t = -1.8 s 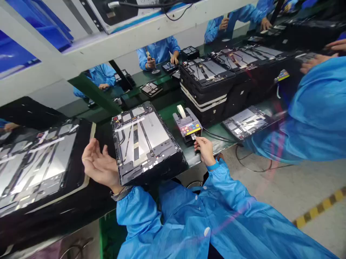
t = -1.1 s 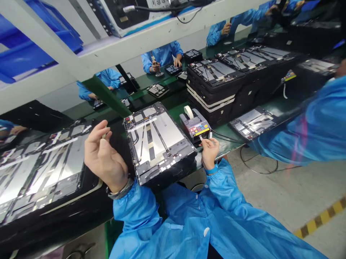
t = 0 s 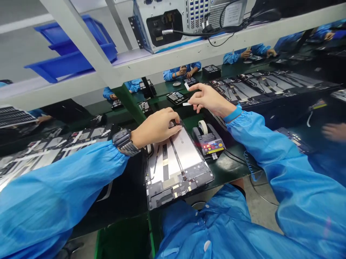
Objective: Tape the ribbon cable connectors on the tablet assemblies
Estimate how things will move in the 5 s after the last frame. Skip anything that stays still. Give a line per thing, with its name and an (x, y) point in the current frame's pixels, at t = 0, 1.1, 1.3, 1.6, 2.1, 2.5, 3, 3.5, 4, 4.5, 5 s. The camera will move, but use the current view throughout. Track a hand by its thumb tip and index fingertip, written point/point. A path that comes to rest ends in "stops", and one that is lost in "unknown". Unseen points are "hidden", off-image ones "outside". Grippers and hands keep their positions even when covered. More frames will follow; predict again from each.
white tape strip: (187, 104) (172, 106) (170, 107) (177, 110) (177, 125) (176, 124) (176, 127) (178, 125) (178, 124) hidden hidden
white tape strip: (187, 86) (165, 92) (162, 95) (166, 83) (161, 105) (161, 104) (161, 103) (174, 96) (181, 95) (136, 117) (130, 107)
left hand: (181, 128)/(180, 126) (178, 125)/(172, 121) (176, 125)/(170, 122) (177, 125)/(171, 125) (177, 126)/(170, 127) (177, 127)/(171, 127) (176, 127)/(171, 126) (177, 128)/(171, 126) (179, 130)/(172, 127) (138, 137)/(143, 123) (146, 139)/(150, 129)
right hand: (185, 104)/(190, 92) (180, 124)/(167, 100) (179, 125)/(166, 102) (178, 115)/(167, 97) (174, 123)/(165, 110) (176, 125)/(163, 112) (175, 126)/(165, 111) (176, 116)/(174, 99) (178, 113)/(181, 102) (149, 136)/(145, 121) (147, 134)/(137, 116)

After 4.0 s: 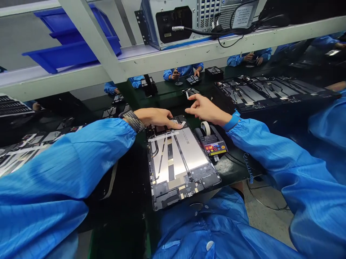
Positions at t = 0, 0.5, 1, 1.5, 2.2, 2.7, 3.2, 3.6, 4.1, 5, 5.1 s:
white tape strip: (187, 95) (142, 114) (135, 104) (134, 105) (130, 109) (137, 115) (136, 112) (138, 110) (140, 111) (142, 114) (142, 116)
left hand: (184, 130)/(176, 126) (143, 135)/(147, 121) (150, 137)/(154, 128) (151, 137)/(155, 131) (151, 138)/(155, 131) (151, 134)/(149, 130) (146, 168)/(148, 144) (132, 151)/(149, 136) (131, 144)/(152, 138) (135, 141)/(153, 139) (133, 142)/(152, 139)
right hand: (184, 112)/(186, 101) (154, 134)/(151, 119) (151, 132)/(142, 113) (151, 132)/(139, 113) (152, 130)/(139, 116) (155, 132)/(143, 122) (155, 131)/(141, 119) (157, 131)/(142, 118) (157, 132)/(144, 118) (160, 131)/(146, 119) (161, 133)/(145, 122)

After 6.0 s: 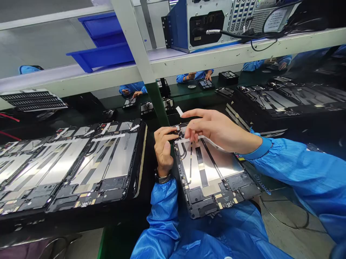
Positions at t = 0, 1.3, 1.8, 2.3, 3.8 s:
white tape strip: (180, 111) (177, 116) (179, 123) (176, 129) (176, 131)
right hand: (188, 129)/(181, 120) (192, 139)/(176, 121) (188, 135)/(180, 128) (190, 132)/(179, 137) (186, 135)/(175, 142)

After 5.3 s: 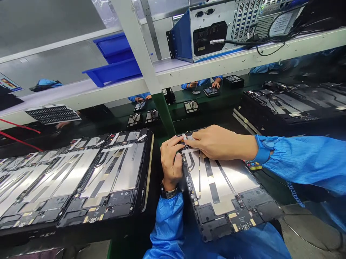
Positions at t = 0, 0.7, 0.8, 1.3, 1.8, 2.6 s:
open tablet assembly: (224, 183) (224, 183) (224, 183) (224, 183) (229, 177) (51, 234)
left hand: (180, 155)/(186, 148) (180, 154)/(187, 148) (180, 154)/(186, 148) (177, 154)/(186, 144) (223, 240)/(187, 185) unknown
right hand: (198, 147)/(190, 143) (199, 147)/(193, 149) (199, 146)/(191, 148) (242, 128)/(226, 125) (269, 221)/(255, 166) outside/(120, 229)

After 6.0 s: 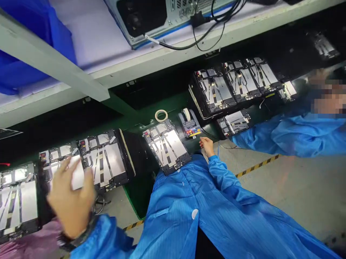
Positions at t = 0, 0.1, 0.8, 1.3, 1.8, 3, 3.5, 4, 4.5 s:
white tape strip: hidden hidden hidden (193, 138) (201, 141) (169, 117) (169, 127) (167, 126) hidden
white tape strip: hidden hidden (195, 138) (199, 137) (209, 139) (163, 98) (156, 111) (155, 110) (172, 107)
left hand: (97, 172)/(84, 155) (127, 167)/(121, 151) (148, 150)/(146, 143) (151, 148)/(149, 142) (165, 137)/(157, 129) (168, 127)/(162, 120) (167, 127)/(162, 120) (168, 127)/(162, 121) (170, 127)/(162, 120)
right hand: (200, 137)/(201, 138) (198, 137)/(199, 139) (196, 136)/(196, 138) (194, 136)/(199, 138) (202, 140)/(208, 139) (171, 119)/(164, 103) (171, 126)/(157, 114) (170, 129)/(158, 112) (170, 122)/(174, 108)

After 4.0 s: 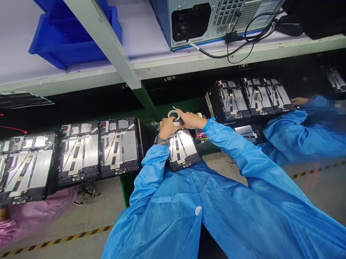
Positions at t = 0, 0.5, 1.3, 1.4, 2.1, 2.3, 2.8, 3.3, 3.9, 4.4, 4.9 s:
white tape strip: (174, 108) (191, 107) (158, 117) (157, 117) (154, 124) (155, 123) (161, 133) (162, 130) stops
left hand: (183, 126)/(177, 119) (185, 126)/(177, 119) (161, 137)/(157, 132) (162, 136)/(158, 132) (164, 133)/(160, 131) (165, 133)/(160, 131) (163, 134)/(157, 126) (164, 134)/(162, 128) (164, 134)/(164, 129) stops
right hand: (183, 128)/(175, 110) (187, 120)/(191, 109) (168, 130)/(159, 120) (166, 129)/(158, 120) (166, 129)/(157, 125) (167, 129)/(159, 125) (168, 141)/(165, 135) (169, 135)/(165, 134) (169, 134)/(165, 133) (170, 134)/(166, 133) (174, 133)/(165, 130)

